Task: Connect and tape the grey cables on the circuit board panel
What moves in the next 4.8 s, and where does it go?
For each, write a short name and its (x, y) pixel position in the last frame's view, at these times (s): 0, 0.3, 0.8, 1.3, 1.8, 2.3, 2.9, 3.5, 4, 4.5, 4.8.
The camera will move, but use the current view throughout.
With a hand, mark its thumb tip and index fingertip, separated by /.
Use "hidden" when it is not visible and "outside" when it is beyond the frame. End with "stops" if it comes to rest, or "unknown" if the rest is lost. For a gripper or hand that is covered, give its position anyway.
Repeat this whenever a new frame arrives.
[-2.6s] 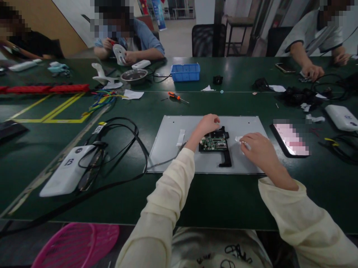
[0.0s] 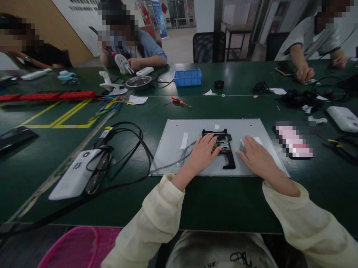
left hand: (221, 148)/(219, 138) (221, 148)/(219, 138) (208, 138)/(197, 123) (205, 139)/(194, 128) (219, 148)/(215, 133) (217, 148)/(215, 139) (211, 144)/(214, 142) (211, 144)/(213, 144) (211, 144)/(213, 139) (211, 143)/(207, 133) (211, 143)/(208, 133)
right hand: (240, 152)/(243, 139) (236, 150)/(235, 137) (226, 162)/(220, 147) (226, 161)/(220, 147) (226, 161)/(220, 147) (226, 162)/(220, 147) (227, 162)/(219, 148) (227, 160)/(220, 147) (223, 130)/(220, 127) (219, 129)/(218, 129) (218, 128)/(220, 129)

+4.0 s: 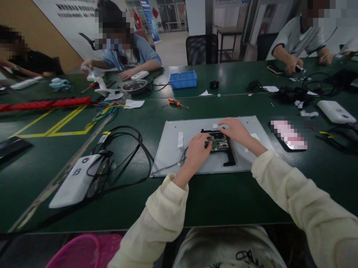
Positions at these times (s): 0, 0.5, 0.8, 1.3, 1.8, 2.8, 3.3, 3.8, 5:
small white tape piece: (215, 125) (214, 126) (214, 125) (208, 130) stops
short white tape strip: hidden hidden hidden hidden hidden (243, 133) (245, 137) (240, 144) (231, 142)
left hand: (210, 142)/(212, 138) (210, 141)/(206, 132) (210, 142)/(206, 132) (210, 142)/(206, 133) (210, 142)/(206, 132) (214, 142)/(211, 131) (223, 151)/(226, 142) stops
right hand: (221, 128)/(218, 126) (217, 127)/(216, 128) (216, 126)/(218, 128) (210, 129)/(210, 131) (210, 131)/(209, 133) (247, 134)/(240, 130) (247, 139)/(244, 136) (240, 143)/(237, 141) (234, 141)/(231, 141)

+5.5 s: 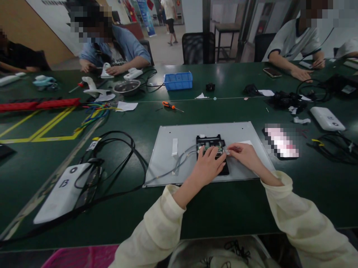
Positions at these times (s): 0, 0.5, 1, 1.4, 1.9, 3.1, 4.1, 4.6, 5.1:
long white tape strip: (175, 147) (175, 147) (175, 147) (178, 140) (174, 145) (182, 159) (185, 162) stops
left hand: (224, 163)/(226, 155) (221, 163)/(225, 154) (222, 164)/(227, 154) (182, 141)/(184, 134) (174, 146)/(176, 139) (183, 159)/(184, 156) (178, 157)/(182, 156) (178, 158)/(181, 156) (193, 167)/(191, 158)
right hand: (229, 152)/(227, 151) (228, 153)/(225, 153) (232, 148)/(229, 148) (233, 148)/(229, 148) (232, 152)/(228, 151) (186, 190)/(183, 173) (185, 198)/(186, 175) (195, 193)/(189, 179) (234, 148)/(228, 144)

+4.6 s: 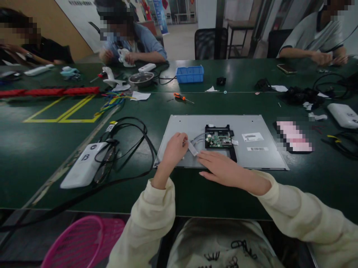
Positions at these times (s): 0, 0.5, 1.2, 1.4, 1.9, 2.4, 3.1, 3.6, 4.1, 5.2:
long white tape strip: (192, 149) (192, 147) (194, 150) (193, 149) (188, 135) (184, 135) stops
short white tape strip: (235, 142) (235, 142) (234, 142) (233, 142) (235, 138) (243, 136) hidden hidden hidden (245, 135)
left hand: (186, 143)/(189, 141) (200, 150)/(198, 142) (199, 154)/(198, 149) (197, 152)/(197, 149) (192, 144)/(193, 145) (190, 142)/(189, 142) (211, 122)/(213, 119) (209, 123)/(211, 123) (207, 120)/(209, 120) unknown
right hand: (201, 173)/(196, 161) (241, 136)/(236, 132) (237, 147)/(234, 144) (236, 146)/(233, 144) (240, 142)/(235, 140) (247, 138)/(241, 136) (227, 151)/(220, 140) (225, 152)/(219, 141) (226, 152)/(218, 142) (246, 138)/(243, 134)

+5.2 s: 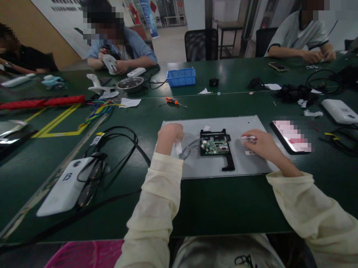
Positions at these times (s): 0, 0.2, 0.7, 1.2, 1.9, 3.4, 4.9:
short white tape strip: (243, 139) (243, 140) hidden hidden hidden (243, 138) (232, 144)
right hand: (244, 142)/(241, 138) (244, 143)/(241, 139) (233, 149)/(226, 141) (224, 164)/(215, 152) (224, 163)/(215, 152) (243, 141)/(239, 132) (236, 142)/(232, 142)

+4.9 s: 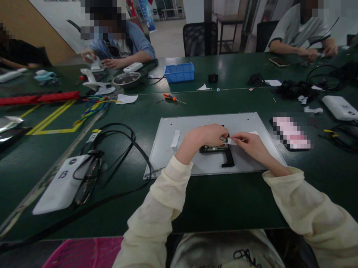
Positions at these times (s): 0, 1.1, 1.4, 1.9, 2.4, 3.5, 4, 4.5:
long white tape strip: (176, 138) (176, 138) (175, 139) (174, 140) (176, 140) (183, 150) (181, 152) (187, 153)
left hand: (223, 144)/(226, 144) (223, 143)/(231, 146) (214, 136)/(221, 138) (176, 135)/(181, 127) (174, 129)/(178, 130) (174, 145)/(177, 146) (177, 144)/(179, 143) (186, 153)/(187, 152)
right hand: (235, 139)/(231, 140) (232, 142)/(230, 140) (234, 141)/(230, 140) (233, 141)/(228, 141) (236, 141)/(229, 140) (211, 164)/(199, 152) (192, 178)/(185, 166) (191, 178)/(186, 165)

